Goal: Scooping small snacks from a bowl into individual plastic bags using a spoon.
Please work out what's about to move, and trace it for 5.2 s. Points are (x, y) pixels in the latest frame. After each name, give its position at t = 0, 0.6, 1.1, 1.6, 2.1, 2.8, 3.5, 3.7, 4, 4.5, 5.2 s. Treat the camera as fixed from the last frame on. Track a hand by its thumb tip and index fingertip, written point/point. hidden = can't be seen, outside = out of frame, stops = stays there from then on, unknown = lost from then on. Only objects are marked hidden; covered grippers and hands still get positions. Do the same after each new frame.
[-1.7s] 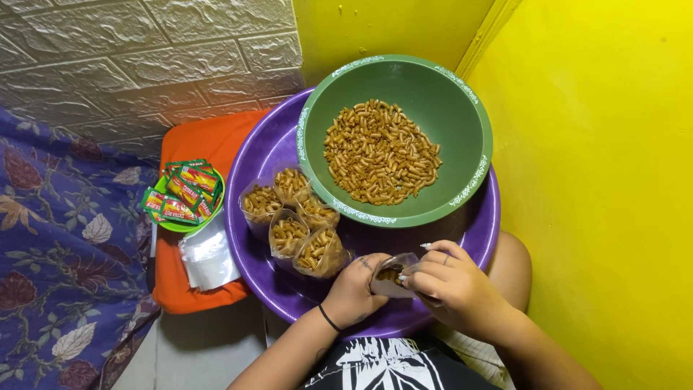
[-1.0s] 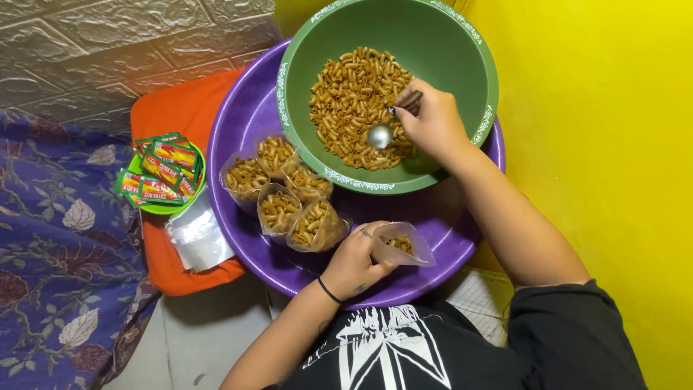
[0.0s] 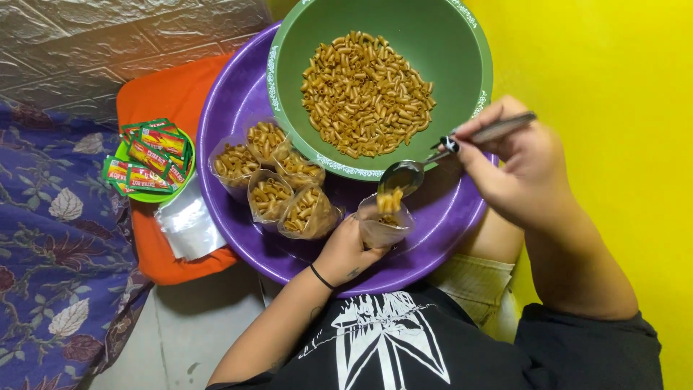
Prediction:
metal spoon: (449, 148) (399, 228) (401, 238) (401, 238) (408, 77) (414, 86) (417, 214) (419, 213) (405, 223) (408, 221) (391, 236)
left hand: (387, 246)/(387, 212) (398, 264)/(384, 206) (382, 252)/(395, 222) (384, 250)/(391, 216) (386, 258)/(389, 218) (395, 258)/(388, 214) stops
right hand: (459, 149)/(460, 135) (399, 239)/(400, 241) (409, 254)/(407, 249) (409, 253)/(407, 249) (419, 73)/(418, 70) (420, 72)/(426, 64) (421, 212)/(407, 215) (429, 216)/(415, 216) (418, 249)/(404, 227) (417, 226)/(414, 224) (402, 244)/(396, 246)

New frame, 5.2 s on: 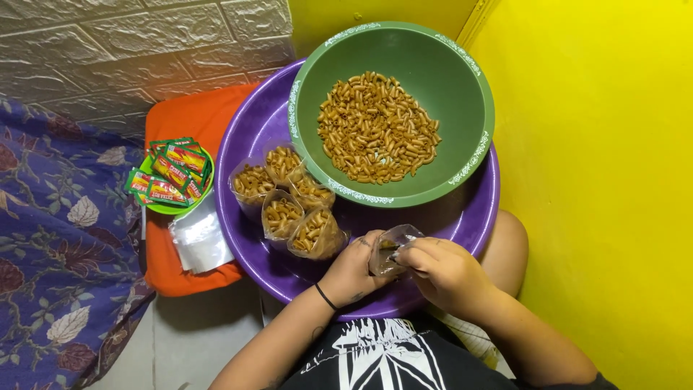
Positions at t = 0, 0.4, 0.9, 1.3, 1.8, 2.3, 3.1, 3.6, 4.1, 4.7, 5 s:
metal spoon: (398, 253) (402, 256) (408, 247) (419, 242) (423, 127) (411, 130) (454, 179) (398, 254) (408, 257) stops
left hand: (399, 276)/(393, 237) (394, 273)/(391, 237) (394, 271)/(392, 241) (396, 280)/(388, 235) (401, 294)/(389, 225) (396, 278)/(389, 234) (391, 268)/(387, 231) (387, 275)/(393, 238) (400, 278)/(400, 242) (396, 279)/(401, 247) (392, 273)/(397, 244)
right hand: (408, 261)/(402, 264) (408, 273)/(407, 266) (417, 260)/(415, 247) (426, 253)/(422, 238) (429, 125)/(427, 118) (411, 127)/(415, 121) (465, 180)/(466, 169) (412, 272)/(398, 266) (417, 272)/(411, 263) stops

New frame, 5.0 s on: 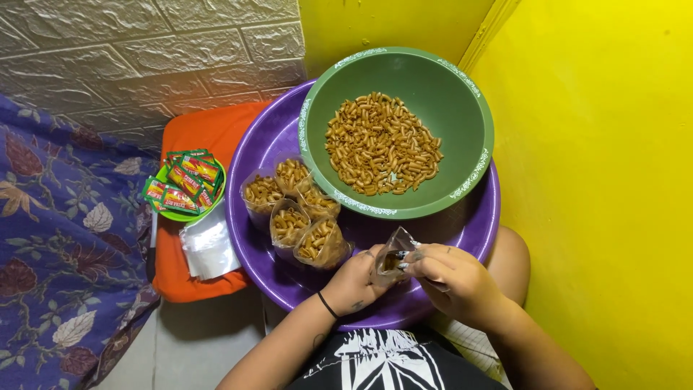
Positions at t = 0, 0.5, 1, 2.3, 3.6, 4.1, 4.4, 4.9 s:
metal spoon: (410, 264) (400, 260) (419, 252) (427, 148) (406, 265) (408, 267) (419, 259) (415, 264)
left hand: (391, 283)/(395, 255) (394, 285)/(394, 254) (395, 294)/(396, 250) (396, 297)/(397, 251) (391, 293)/(397, 261) stops
right hand: (417, 277)/(413, 271) (407, 276)/(403, 271) (428, 268)/(428, 254) (435, 140)/(438, 131) (418, 281)/(408, 273) (419, 280)/(411, 273) (426, 272)/(422, 265) (424, 274)/(419, 267)

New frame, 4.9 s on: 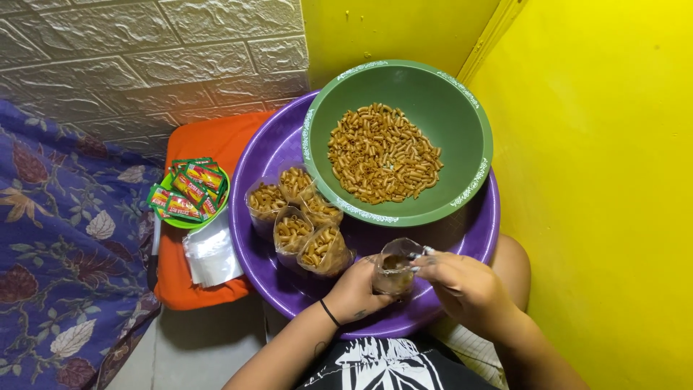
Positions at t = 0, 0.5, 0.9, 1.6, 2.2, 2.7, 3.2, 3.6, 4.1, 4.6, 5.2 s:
metal spoon: (418, 270) (416, 263) (425, 126) (399, 141) (452, 180) (449, 212) (418, 253) (404, 271) (412, 277) stops
right hand: (426, 280)/(421, 273) (429, 279)/(419, 269) (435, 127)/(432, 119) (408, 137)/(408, 131) (464, 171)/(469, 161) (461, 217)/(456, 206) (427, 257)/(414, 262) (416, 285)/(408, 278) (422, 291)/(415, 285) (423, 291)/(412, 279) (417, 289)/(410, 276)

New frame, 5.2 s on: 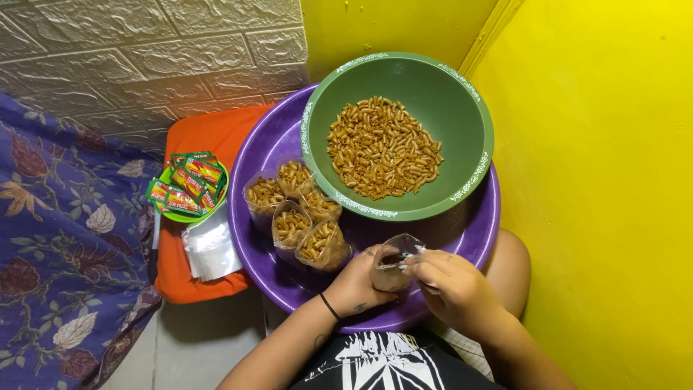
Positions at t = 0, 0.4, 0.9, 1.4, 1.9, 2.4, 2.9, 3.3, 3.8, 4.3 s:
right hand: (416, 281)/(409, 269) (415, 292)/(407, 282) (423, 286)/(419, 281) (416, 287)/(408, 279) (416, 290)/(407, 284) (423, 285)/(419, 280) (413, 292)/(406, 286) (414, 290)/(409, 281) (425, 282)/(420, 274) (417, 286)/(408, 279)

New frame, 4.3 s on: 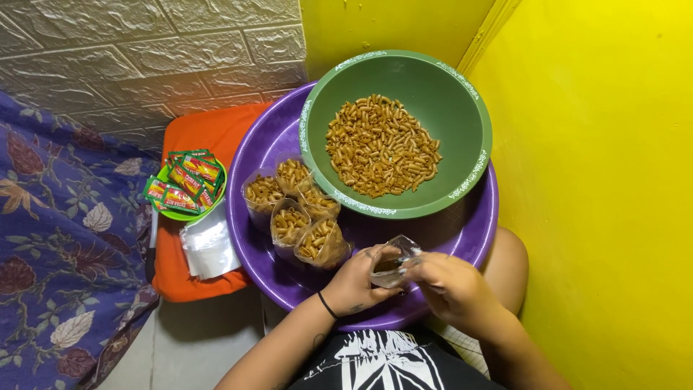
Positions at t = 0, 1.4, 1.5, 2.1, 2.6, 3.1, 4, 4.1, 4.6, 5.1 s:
metal spoon: (409, 263) (400, 135) (396, 135) (415, 143) (429, 186) (400, 251) (410, 268) (409, 268) (432, 265) (420, 270)
right hand: (417, 284)/(408, 277) (406, 132)/(402, 126) (403, 135)/(399, 129) (422, 135)/(426, 128) (432, 181)/(431, 168) (409, 253)/(398, 258) (418, 286)/(420, 282) (417, 286)/(417, 277) (437, 288)/(433, 277) (421, 286)/(424, 280)

